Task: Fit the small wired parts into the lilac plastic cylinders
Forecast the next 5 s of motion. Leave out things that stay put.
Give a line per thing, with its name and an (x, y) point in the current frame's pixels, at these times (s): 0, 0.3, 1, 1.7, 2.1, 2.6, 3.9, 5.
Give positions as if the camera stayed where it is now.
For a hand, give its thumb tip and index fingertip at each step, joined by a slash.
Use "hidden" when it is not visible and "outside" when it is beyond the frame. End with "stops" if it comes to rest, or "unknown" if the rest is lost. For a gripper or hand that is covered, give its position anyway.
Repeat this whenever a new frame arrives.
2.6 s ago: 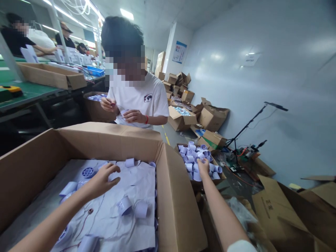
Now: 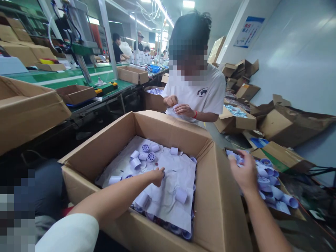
lilac plastic cylinder: (162, 176) (163, 158) (157, 141) (157, 154) (165, 166) (166, 165) (163, 149) (165, 157)
small wired part: hidden hidden hidden (178, 152) (180, 157) (179, 160) (183, 157) (184, 155)
left hand: (158, 187)/(164, 182) (162, 166)/(165, 161) (162, 146)/(163, 142) (162, 149)/(167, 147) (170, 163)/(180, 155) (169, 162)/(178, 157) (163, 142)/(172, 138) (164, 165)/(170, 156)
right hand: (230, 157)/(234, 151) (169, 168)/(170, 167) (147, 183)/(144, 179) (179, 152)/(177, 150) (178, 157)/(176, 151) (176, 162)/(176, 151) (180, 156)/(181, 152) (182, 152)/(183, 152)

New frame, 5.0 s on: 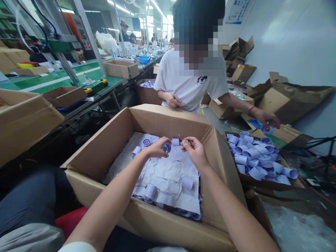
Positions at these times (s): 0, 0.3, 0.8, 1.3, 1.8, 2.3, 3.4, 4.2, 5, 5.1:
small wired part: (185, 143) (186, 144) (185, 142) (182, 145) (180, 147) (178, 149) (179, 148) (179, 151) (183, 149) (182, 149)
left hand: (167, 156)/(171, 146) (167, 158)/(172, 148) (168, 159)/(173, 149) (169, 153)/(172, 143) (171, 156)/(176, 146) (169, 156)/(176, 146) (169, 158)/(176, 151) (170, 158)/(178, 150) (170, 155)/(177, 144) (170, 155)/(177, 144)
right hand: (183, 140)/(184, 141) (184, 140)/(186, 141) (185, 140)/(181, 140) (180, 143)/(178, 147) (178, 146)/(176, 148) (177, 148)/(175, 150) (176, 148)/(175, 146) (178, 152)/(174, 148) (181, 151)/(177, 146) (181, 151)/(176, 147)

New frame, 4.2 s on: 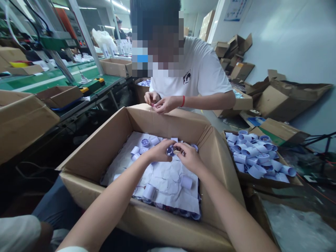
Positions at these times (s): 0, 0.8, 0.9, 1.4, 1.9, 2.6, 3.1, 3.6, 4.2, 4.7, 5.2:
lilac plastic cylinder: (170, 150) (170, 147) (169, 147) (168, 146) (168, 147) (171, 150) (173, 152) (174, 153) (177, 152) stops
left hand: (169, 158)/(176, 150) (168, 155)/(176, 144) (168, 155)/(176, 143) (166, 155)/(174, 144) (167, 156)/(175, 146) (168, 158)/(176, 150) (171, 161)/(179, 151) (172, 162)/(181, 152) (173, 161)/(183, 152) (176, 158)/(184, 147) (176, 156)/(185, 145)
right hand: (177, 152)/(172, 148) (180, 151)/(176, 146) (180, 151)/(175, 147) (177, 155)/(175, 152) (175, 157)/(174, 154) (176, 154)/(170, 151) (175, 153)/(170, 153) (176, 153)/(173, 152) (174, 153)/(172, 143) (175, 151)/(177, 145) (175, 151)/(177, 146)

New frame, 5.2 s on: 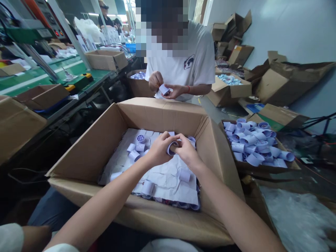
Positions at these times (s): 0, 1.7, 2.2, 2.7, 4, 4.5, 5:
lilac plastic cylinder: (172, 148) (289, 154) (273, 141) hidden hidden hidden hidden
lilac plastic cylinder: (185, 175) (177, 165) (173, 146) (171, 141) (149, 123) (154, 137) (162, 142)
small wired part: (143, 184) hidden hidden hidden hidden (173, 135) (172, 142)
left hand: (171, 152)/(180, 139) (174, 174)/(177, 172) (175, 153)/(172, 153) (173, 149)/(170, 147) (153, 130)/(147, 122) (157, 142)/(161, 132) (163, 147)/(175, 133)
right hand: (169, 147)/(171, 141) (295, 152)/(289, 153) (280, 139)/(276, 139) (271, 134)/(277, 129) (143, 188)/(140, 187) (170, 136)/(168, 138) (168, 144)/(167, 143)

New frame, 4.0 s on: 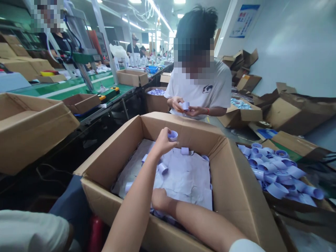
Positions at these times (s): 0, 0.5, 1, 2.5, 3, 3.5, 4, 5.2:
lilac plastic cylinder: (172, 137) (180, 151) (187, 157) (184, 148) (189, 150) (190, 150) (189, 150) (191, 152)
small wired part: hidden (193, 151) (195, 157) (209, 154) (207, 151) stops
left hand: (175, 143)/(171, 136) (183, 156)/(185, 147) (188, 162)/(197, 149) (180, 154)/(190, 140) (183, 156)/(196, 144) (183, 156)/(196, 145) (182, 155)/(195, 144) (184, 157)/(198, 149)
right hand: (154, 203)/(151, 201) (189, 152)/(186, 153) (191, 160)/(188, 158) (207, 151)/(202, 151) (205, 149)/(200, 151) (205, 149)/(201, 151) (205, 150)/(202, 152) (205, 148)/(202, 149)

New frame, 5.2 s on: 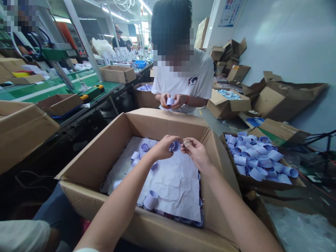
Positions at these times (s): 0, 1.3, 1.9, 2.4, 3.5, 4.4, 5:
left hand: (169, 152)/(181, 142) (169, 150)/(180, 136) (165, 148)/(178, 136) (168, 149)/(178, 136) (169, 151)/(180, 140) stops
right hand: (184, 141)/(183, 142) (179, 146)/(180, 145) (182, 145)/(181, 144) (186, 144)/(184, 144) (183, 144)/(183, 144) (180, 145)/(181, 145) (180, 148)/(181, 147)

